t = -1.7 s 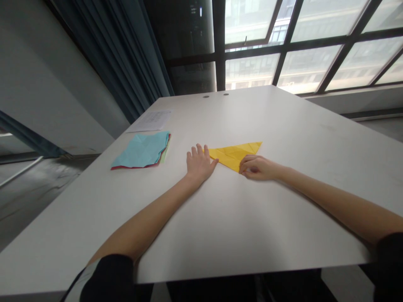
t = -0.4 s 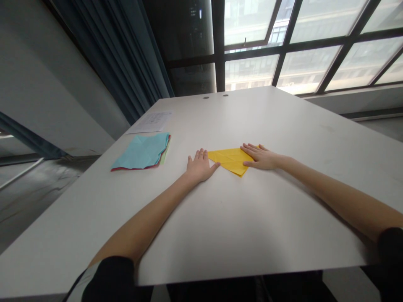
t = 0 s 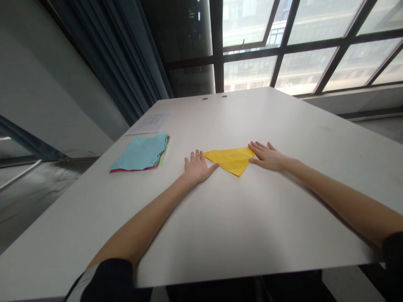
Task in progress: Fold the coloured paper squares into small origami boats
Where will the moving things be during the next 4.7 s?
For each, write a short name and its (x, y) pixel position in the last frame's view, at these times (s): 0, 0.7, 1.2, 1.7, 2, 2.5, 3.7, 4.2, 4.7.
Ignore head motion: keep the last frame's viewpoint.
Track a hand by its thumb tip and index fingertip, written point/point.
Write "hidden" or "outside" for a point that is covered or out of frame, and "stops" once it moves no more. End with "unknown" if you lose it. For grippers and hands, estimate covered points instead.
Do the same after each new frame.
yellow paper square: (234, 159) (233, 157) (232, 157) (233, 164) (232, 169) (231, 169) (255, 197) stops
left hand: (219, 163)/(201, 151) (213, 160)/(196, 150) (207, 154)/(202, 153) (208, 157)/(206, 155) (209, 159)/(205, 154) (207, 167)/(202, 162) (234, 163)/(231, 164) (233, 164)/(231, 164) (235, 161)/(232, 165)
right hand: (250, 159)/(248, 144) (241, 177)/(232, 166) (241, 178)/(231, 166) (240, 187)/(229, 173) (239, 191)/(226, 177) (240, 193)/(227, 181) (231, 154)/(228, 157) stops

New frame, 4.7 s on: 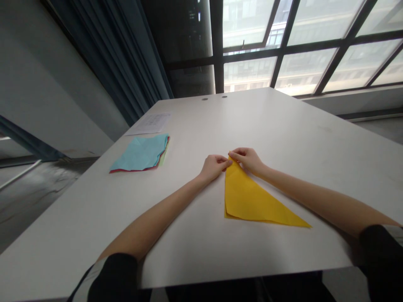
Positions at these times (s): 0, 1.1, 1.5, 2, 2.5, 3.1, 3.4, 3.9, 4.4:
yellow paper square: (252, 200) (253, 201) (253, 201) (233, 170) (226, 165) (226, 164) (227, 164) (228, 166) (235, 162)
left hand: (233, 162)/(230, 166) (234, 164)/(231, 166) (234, 163)/(231, 166) (213, 149)/(212, 152) (205, 151)/(202, 146) (223, 167)/(218, 155) (223, 168)/(214, 154) (217, 161)/(215, 153) (216, 156)/(203, 147)
right hand: (230, 154)/(229, 157) (232, 151)/(230, 153) (233, 149)/(231, 151) (239, 159)/(232, 152) (230, 170)/(223, 166) (232, 177)/(226, 161) (240, 177)/(232, 158) (238, 166)/(236, 166) (246, 141)/(245, 147)

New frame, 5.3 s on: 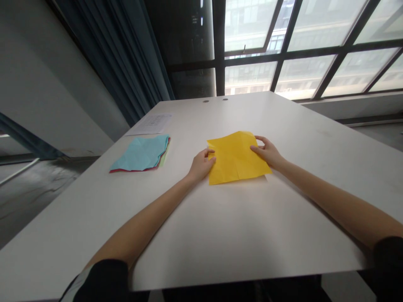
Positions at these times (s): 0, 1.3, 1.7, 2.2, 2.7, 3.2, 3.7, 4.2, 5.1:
yellow paper square: (237, 158) (232, 158) (234, 156) (237, 163) (238, 165) (240, 165) (234, 160) (226, 162) (232, 158)
left hand: (215, 159)/(215, 153) (219, 155)/(216, 149) (221, 155)/(217, 152) (226, 159)/(226, 149) (226, 159)/(232, 150) (229, 159)/(232, 151) (225, 152)/(226, 151) (219, 146)/(217, 148) (217, 162)/(222, 161)
right hand: (250, 147)/(253, 139) (244, 152)/(243, 148) (246, 149)/(244, 145) (246, 150)/(242, 143) (243, 152)/(240, 147) (240, 153)/(240, 150) (244, 151)/(241, 151) (240, 158)/(238, 145) (245, 153)/(247, 143)

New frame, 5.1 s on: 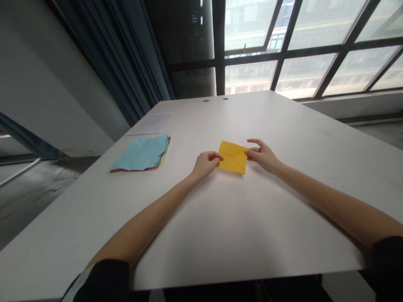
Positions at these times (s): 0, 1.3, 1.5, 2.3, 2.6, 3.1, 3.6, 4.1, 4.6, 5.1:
left hand: (217, 161)/(222, 160) (236, 175)/(227, 158) (234, 173)/(223, 155) (220, 163)/(218, 155) (220, 163)/(220, 156) (219, 164)/(223, 162) (227, 166)/(225, 165) (232, 169)/(224, 166) (222, 162)/(217, 161) (221, 163)/(220, 160)
right hand: (245, 153)/(247, 142) (237, 167)/(232, 162) (237, 167)/(234, 159) (244, 161)/(240, 154) (244, 161)/(242, 155) (249, 161)/(241, 162) (241, 166)/(237, 165) (240, 167)/(237, 162) stops

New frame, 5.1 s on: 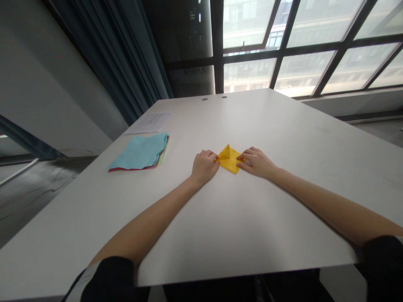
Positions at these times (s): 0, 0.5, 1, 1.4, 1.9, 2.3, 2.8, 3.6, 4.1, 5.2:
yellow paper square: (229, 159) (230, 160) (230, 159) (231, 159) (230, 158) (230, 152) (230, 144) (231, 156) (231, 159) (230, 162)
left hand: (218, 162)/(218, 159) (218, 167)/(223, 167) (220, 168)/(228, 167) (219, 166)/(224, 163) (219, 159)/(217, 160) (219, 157)/(215, 155) (221, 155)/(215, 152) (221, 162)/(224, 159) (225, 165)/(223, 166) (217, 162)/(220, 163)
right hand: (238, 164)/(238, 160) (238, 164)/(238, 160) (240, 166)/(232, 167) (242, 168)/(234, 174) (243, 171)/(234, 174) (238, 164)/(238, 162) (239, 154)/(249, 147) (237, 166)/(237, 166) (242, 159)/(240, 154) (245, 160)/(239, 161)

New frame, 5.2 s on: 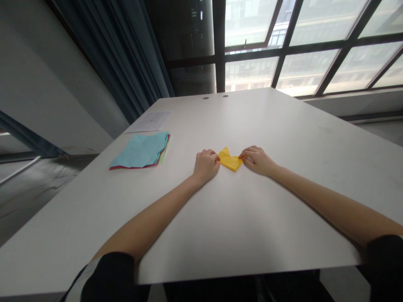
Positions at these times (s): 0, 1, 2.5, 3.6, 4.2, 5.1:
yellow paper square: (230, 160) (229, 160) (233, 161) (232, 162) (227, 151) (229, 157)
left hand: (217, 161)/(220, 161) (218, 158)/(215, 159) (231, 169)/(231, 168) (231, 168)/(227, 164) (227, 157)/(227, 157) (229, 153)/(223, 156)
right hand: (245, 159)/(239, 160) (240, 162)/(235, 159) (240, 163)/(235, 157) (239, 163)/(234, 155) (236, 155)/(231, 151) (232, 162)/(229, 154)

